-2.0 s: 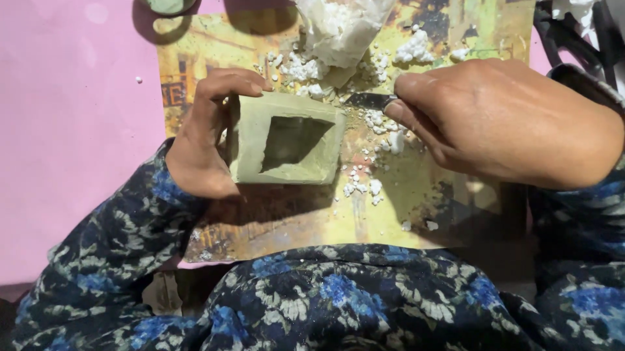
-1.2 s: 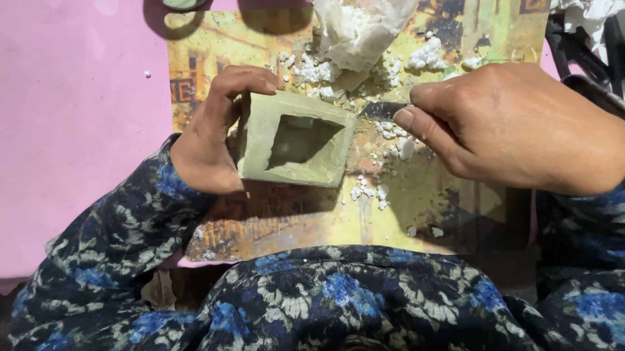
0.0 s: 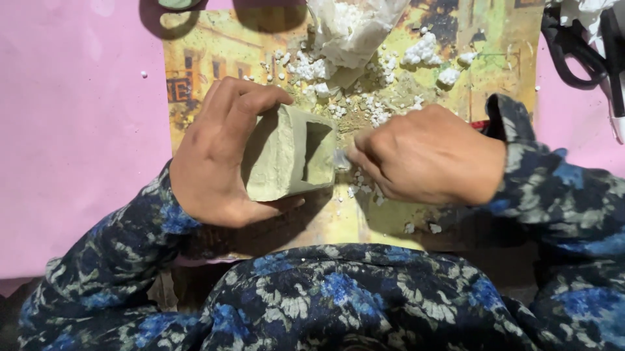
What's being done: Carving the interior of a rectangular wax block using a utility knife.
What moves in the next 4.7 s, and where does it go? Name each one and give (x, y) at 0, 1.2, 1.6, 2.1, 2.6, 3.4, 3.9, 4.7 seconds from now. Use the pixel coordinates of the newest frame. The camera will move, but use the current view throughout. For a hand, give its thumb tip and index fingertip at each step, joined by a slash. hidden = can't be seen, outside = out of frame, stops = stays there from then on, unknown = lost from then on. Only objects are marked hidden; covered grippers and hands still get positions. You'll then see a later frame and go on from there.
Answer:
hollow pale green wax block: (288, 152) (299, 155) stops
red-handled utility knife: (415, 142) (422, 131) (424, 135) (417, 144) (412, 132) (431, 143) (418, 134) (424, 136)
left hand: (304, 196)/(285, 97) (317, 194)/(296, 99) (318, 197)/(297, 101) (316, 197)/(297, 100) (315, 196)/(291, 102) (313, 200)/(293, 103) (309, 197)/(290, 97) (306, 201)/(290, 100)
right hand: (351, 149)/(392, 164) (347, 146)/(382, 150) (355, 153)/(387, 161) (346, 157)/(385, 168) (362, 138)/(384, 136) (358, 181)/(378, 158) (351, 170)/(373, 151) (352, 168)/(382, 148)

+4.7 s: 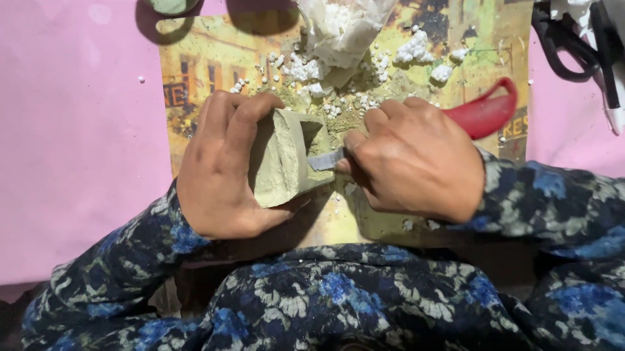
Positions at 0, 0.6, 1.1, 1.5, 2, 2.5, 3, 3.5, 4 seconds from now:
red-handled utility knife: (414, 133) (416, 134) (413, 132) (410, 131) (407, 126) (408, 134) (406, 114) (400, 118) (402, 121)
right hand: (342, 166)/(372, 145) (343, 159)/(381, 151) (341, 164)/(370, 145) (335, 162)/(368, 145) (330, 151)/(362, 139) (337, 165)/(371, 150) (336, 141)/(364, 128) (330, 157)/(355, 137) (342, 158)/(370, 149)

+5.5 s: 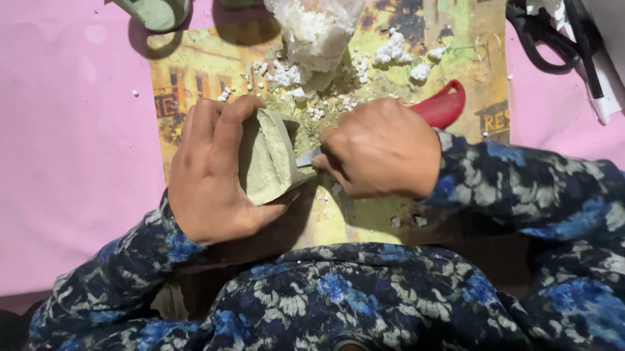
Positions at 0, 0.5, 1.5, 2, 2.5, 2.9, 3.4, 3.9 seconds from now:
hollow pale green wax block: (273, 156) (273, 154) (272, 153) (275, 151) (275, 151) (277, 155) (272, 152) (254, 121)
red-handled utility knife: (384, 128) (383, 127) (389, 127) (383, 119) (377, 106) (378, 115) (451, 107) (455, 112)
left hand: (289, 190)/(256, 100) (291, 189)/(258, 100) (284, 188)/(256, 99) (288, 188)/(258, 96) (284, 191)/(259, 98) (285, 194)/(260, 100) (257, 202)/(243, 100) (286, 187)/(244, 65)
right hand: (319, 155)/(356, 148) (326, 163)/(362, 159) (326, 160)/(358, 149) (320, 158)/(350, 146) (307, 140)/(343, 133) (313, 155)/(342, 138) (365, 139)/(396, 138) (366, 131)/(397, 119)

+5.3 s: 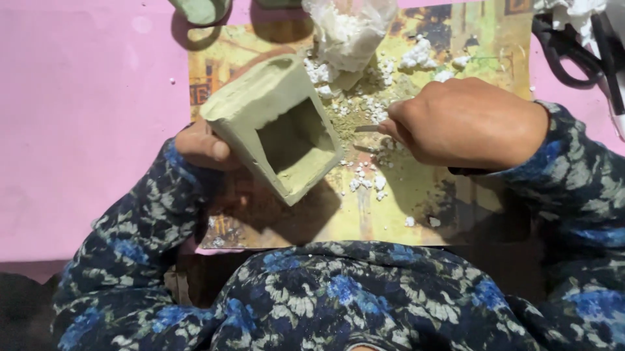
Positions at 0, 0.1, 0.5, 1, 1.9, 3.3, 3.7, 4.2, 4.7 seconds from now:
hollow pale green wax block: (274, 128) (278, 130) (279, 133) (280, 125) (285, 120) (280, 111) (280, 111) (275, 110) (276, 107)
red-handled utility knife: (430, 128) (431, 128) (426, 123) (391, 123) hidden (335, 149) (332, 152) (330, 153) (328, 159)
left hand: (226, 153)/(281, 57) (226, 147)/(275, 77) (228, 145)/(292, 66) (256, 180)/(277, 66) (278, 175)/(269, 71) (270, 170)/(263, 64) (268, 171)/(262, 67) (259, 169)/(257, 64) (256, 167)/(264, 48)
right hand: (385, 130)/(420, 133) (388, 131)/(417, 133) (385, 134)/(415, 126) (407, 134)/(435, 120) (345, 155)/(355, 154) (335, 147)/(362, 162) (329, 152)/(353, 166) (330, 150)/(352, 167) (349, 166)/(352, 158)

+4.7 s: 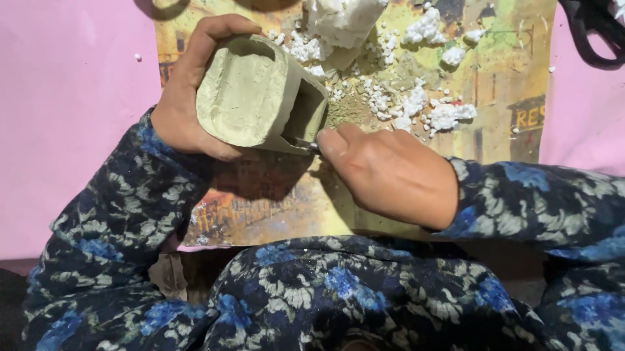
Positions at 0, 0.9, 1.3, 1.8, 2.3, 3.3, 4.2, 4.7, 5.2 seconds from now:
red-handled utility knife: (318, 148) (333, 128) (375, 176) (388, 176) (386, 183) (385, 179) (375, 188) (397, 180) (382, 181)
left hand: (242, 158)/(246, 29) (243, 164)/(245, 36) (243, 162)/(244, 36) (242, 161)/(245, 40) (244, 162)/(248, 35) (243, 161)/(242, 46) (244, 159)/(243, 45) (246, 160)/(244, 47) (239, 163)/(244, 41)
right hand: (340, 155)/(343, 146) (348, 149)/(357, 154) (320, 141)/(354, 160) (321, 151)/(360, 169) (320, 151)/(351, 172) (320, 151)/(354, 162) (313, 152)/(341, 180) (326, 155)/(360, 167) (316, 150)/(349, 163)

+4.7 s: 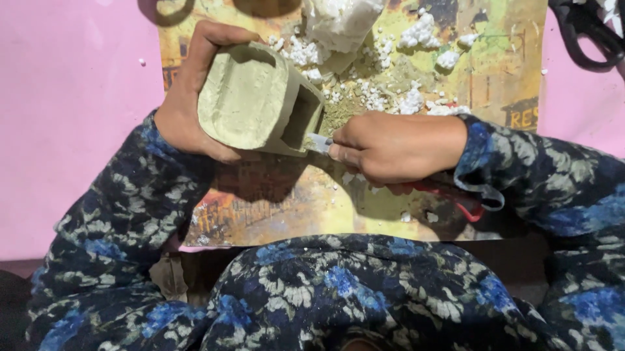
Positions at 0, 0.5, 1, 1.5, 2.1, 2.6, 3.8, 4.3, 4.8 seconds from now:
hollow pale green wax block: (260, 98) (257, 96) (256, 96) (253, 97) (257, 97) (254, 97) (258, 101) (255, 104) (241, 95)
red-handled utility knife: (395, 178) (381, 179) (373, 183) (379, 168) (375, 185) (369, 146) (385, 176) (355, 149) (377, 181)
left hand: (245, 159)/(243, 45) (239, 161)/(243, 40) (238, 161)/(242, 46) (234, 164)/(241, 43) (241, 165)/(244, 47) (230, 162)/(239, 43) (243, 163)/(247, 49) (244, 163)/(245, 51) (229, 148)/(222, 40)
right hand: (325, 154)/(359, 165) (315, 149)/(348, 162) (311, 149)/(341, 163) (316, 142)/(350, 162) (313, 151)/(344, 171) (328, 128)/(351, 133) (318, 153)/(350, 166) (325, 159)/(347, 157) (330, 138)/(347, 158)

